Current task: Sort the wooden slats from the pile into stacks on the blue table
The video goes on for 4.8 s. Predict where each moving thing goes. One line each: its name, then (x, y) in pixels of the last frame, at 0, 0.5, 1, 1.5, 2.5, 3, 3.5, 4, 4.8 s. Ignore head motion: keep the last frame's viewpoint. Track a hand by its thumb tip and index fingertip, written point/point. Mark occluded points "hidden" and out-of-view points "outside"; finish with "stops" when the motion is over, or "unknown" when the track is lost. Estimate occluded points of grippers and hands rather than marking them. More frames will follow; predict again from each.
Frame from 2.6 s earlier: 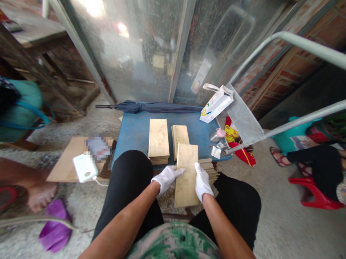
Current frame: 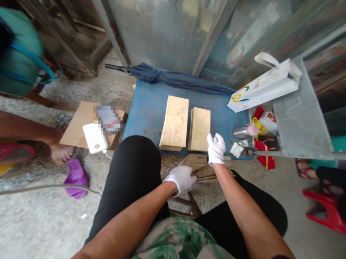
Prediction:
light wooden slat: hidden hidden (195, 166) (195, 168) (197, 169) (199, 170) (205, 162) (204, 133) (199, 129)
left hand: (195, 178)/(190, 175) (192, 174)/(186, 173) (189, 177)/(184, 176) (189, 175)/(184, 175) unknown
right hand: (209, 135)/(215, 134) (186, 164)/(209, 159) (186, 160)/(207, 156) (188, 166)/(207, 160) (196, 173)/(219, 162) (186, 176)/(208, 158) (194, 159)/(210, 147) (194, 134)/(213, 127) (190, 128)/(209, 125)

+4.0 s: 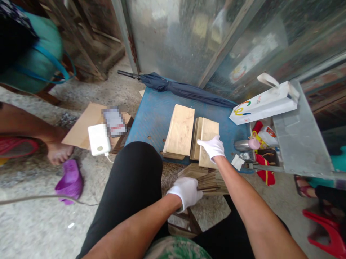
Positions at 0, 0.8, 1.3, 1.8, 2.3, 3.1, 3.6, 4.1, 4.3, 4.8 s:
light wooden slat: hidden hidden hidden hidden (198, 176) (212, 187) (209, 182) (211, 176) (214, 158) (208, 141)
left hand: (202, 193)/(195, 188) (202, 198)/(194, 193) (198, 208)/(192, 202) (194, 204)/(190, 200) unknown
right hand: (198, 142)/(217, 137) (194, 136)/(213, 135) (201, 166)/(218, 167) (187, 168)/(210, 165) (191, 172)/(211, 168) (219, 178)/(242, 173) (196, 188)/(221, 174) (197, 175)/(218, 163) (202, 157)/(220, 150) (197, 141)/(213, 137)

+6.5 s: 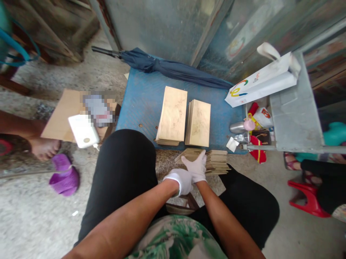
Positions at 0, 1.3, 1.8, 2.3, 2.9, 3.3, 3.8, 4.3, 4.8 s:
light wooden slat: hidden (203, 165) (199, 164) (201, 164) (209, 149) (206, 129) (202, 123) stops
left hand: (191, 188)/(188, 186) (194, 170)/(192, 168) (198, 163)/(194, 167) unknown
right hand: (184, 157)/(205, 152) (197, 162)/(218, 155) (194, 170)/(217, 159) (186, 173)/(212, 156) (196, 147)/(215, 138) (194, 128)/(214, 123) (190, 123)/(213, 117) (190, 123)/(210, 118) (208, 142)/(218, 144)

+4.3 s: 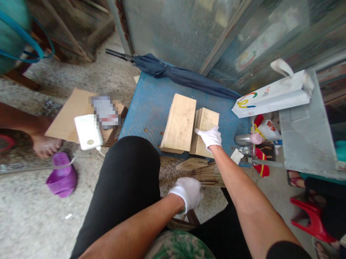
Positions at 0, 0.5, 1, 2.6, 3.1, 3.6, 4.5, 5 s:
light wooden slat: hidden hidden hidden (203, 174) (205, 174) (216, 151) (209, 132) (209, 133)
left hand: (203, 194)/(194, 190) (200, 201)/(193, 196) (195, 203)/(191, 198) (204, 177)/(202, 177) (210, 176)/(210, 173) (210, 169)/(205, 171) (204, 198)/(195, 191) (203, 197)/(195, 192)
right hand: (196, 131)/(217, 128) (215, 154)/(224, 156) (186, 159)/(211, 159) (204, 182)/(226, 172) (193, 184)/(214, 166) (205, 147)/(223, 140) (197, 131)/(217, 128) (199, 128)/(216, 128)

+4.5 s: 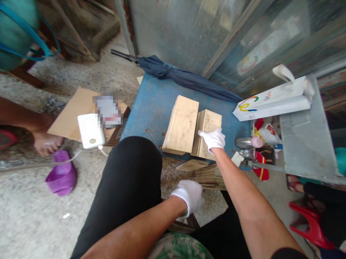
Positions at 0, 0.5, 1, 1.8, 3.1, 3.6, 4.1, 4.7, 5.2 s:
light wooden slat: hidden hidden hidden hidden (210, 183) (208, 185) (223, 164) (213, 137) (211, 135)
left hand: (204, 200)/(196, 193) (204, 199)/(196, 193) (202, 202)/(195, 197) (196, 201)/(192, 199) (205, 183)/(199, 184) unknown

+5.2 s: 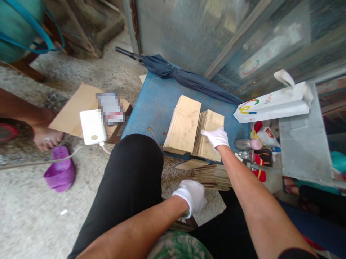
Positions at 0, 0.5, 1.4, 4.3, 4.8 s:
light wooden slat: hidden hidden hidden (209, 178) (222, 158)
left hand: (205, 200)/(197, 196) (206, 200)/(197, 193) (201, 204)/(195, 198) (211, 182)/(208, 183) (214, 167)/(211, 171)

